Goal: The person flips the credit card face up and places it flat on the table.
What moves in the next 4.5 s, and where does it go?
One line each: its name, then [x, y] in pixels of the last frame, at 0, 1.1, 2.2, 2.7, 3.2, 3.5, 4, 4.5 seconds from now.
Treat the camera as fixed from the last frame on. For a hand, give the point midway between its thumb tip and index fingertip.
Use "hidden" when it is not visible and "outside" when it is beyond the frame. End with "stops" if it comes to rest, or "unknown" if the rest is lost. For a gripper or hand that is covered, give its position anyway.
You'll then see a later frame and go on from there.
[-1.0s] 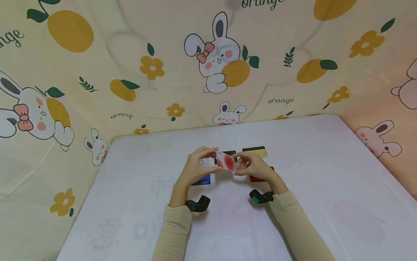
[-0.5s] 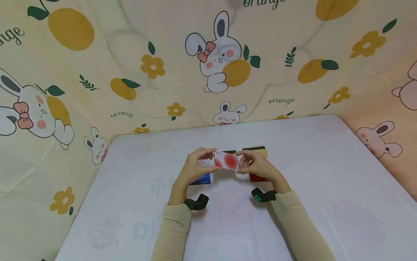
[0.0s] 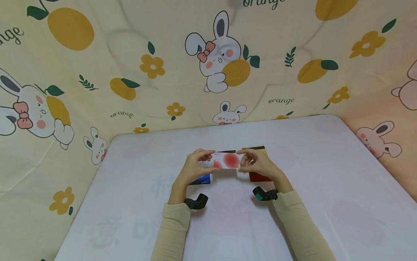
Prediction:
white card with red circles: [227, 160] [227, 164] [228, 168] [228, 170] [228, 172] stops
left hand: [220, 160] [222, 166] [222, 170] [223, 172] [223, 173] stops
right hand: [241, 162] [243, 163] [244, 168] [243, 170] stops

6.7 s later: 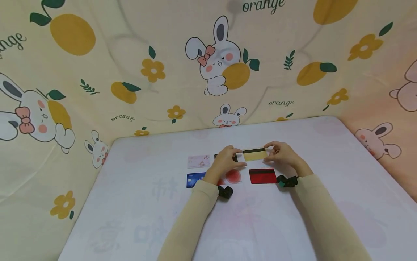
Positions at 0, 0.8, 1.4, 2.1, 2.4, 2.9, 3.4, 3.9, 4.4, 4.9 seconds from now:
left hand: [248, 159] [250, 155] [250, 155] [251, 155] [251, 154] [252, 154] [254, 154] stops

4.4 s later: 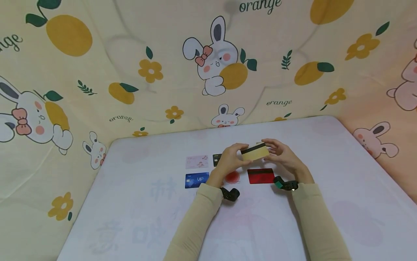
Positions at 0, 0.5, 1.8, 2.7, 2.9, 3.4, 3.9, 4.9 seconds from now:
gold VIP card: [255, 152] [256, 153] [252, 150] [253, 145] stops
left hand: [254, 153] [256, 154] [258, 146] [257, 143] stops
right hand: [266, 150] [265, 149] [260, 150] [258, 154] [258, 154] [258, 156] [257, 155] [262, 153]

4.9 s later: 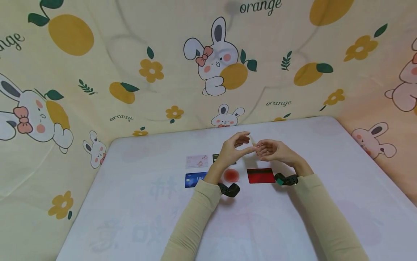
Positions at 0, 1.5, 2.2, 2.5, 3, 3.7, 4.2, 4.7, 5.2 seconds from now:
gold VIP card: [253, 143] [257, 148] [257, 150] [256, 150] [254, 153] [253, 155] stops
left hand: [256, 141] [252, 147] [250, 150] [250, 151] [249, 154] stops
right hand: [262, 153] [270, 150] [270, 151] [269, 152] [267, 153] stops

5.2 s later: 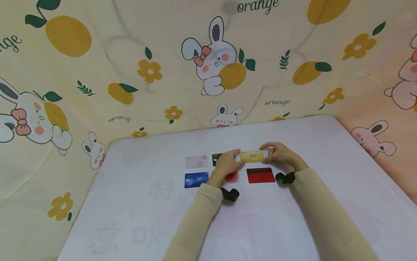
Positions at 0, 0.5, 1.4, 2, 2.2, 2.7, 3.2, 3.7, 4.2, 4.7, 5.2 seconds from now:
red card with black stripe: [261, 175] [261, 175] [261, 175] [260, 175] [261, 175] [260, 175] [260, 176] [259, 173] [258, 167] [258, 166] [259, 164]
left hand: [246, 156] [249, 158] [254, 169] [253, 175] [254, 175] [254, 175] [254, 177] [254, 174] stops
right hand: [265, 155] [265, 156] [270, 166] [274, 173] [274, 174] [275, 175] [275, 175] [274, 174] [272, 168] [273, 165] [272, 160]

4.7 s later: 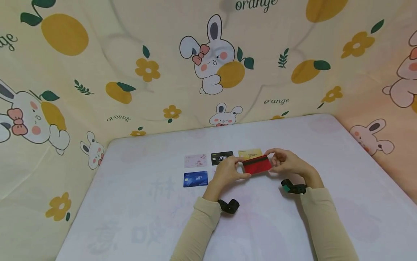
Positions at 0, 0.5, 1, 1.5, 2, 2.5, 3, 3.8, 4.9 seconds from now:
red card with black stripe: [257, 165] [258, 163] [258, 161] [254, 161] [252, 162] [251, 162] [250, 160] [250, 158] [250, 156]
left hand: [252, 168] [253, 170] [254, 168] [256, 161] [259, 161] [258, 159] [256, 157] [254, 153] [253, 152]
right hand: [272, 164] [271, 159] [269, 156] [264, 158] [262, 159] [261, 157] [261, 156] [258, 160] [254, 167]

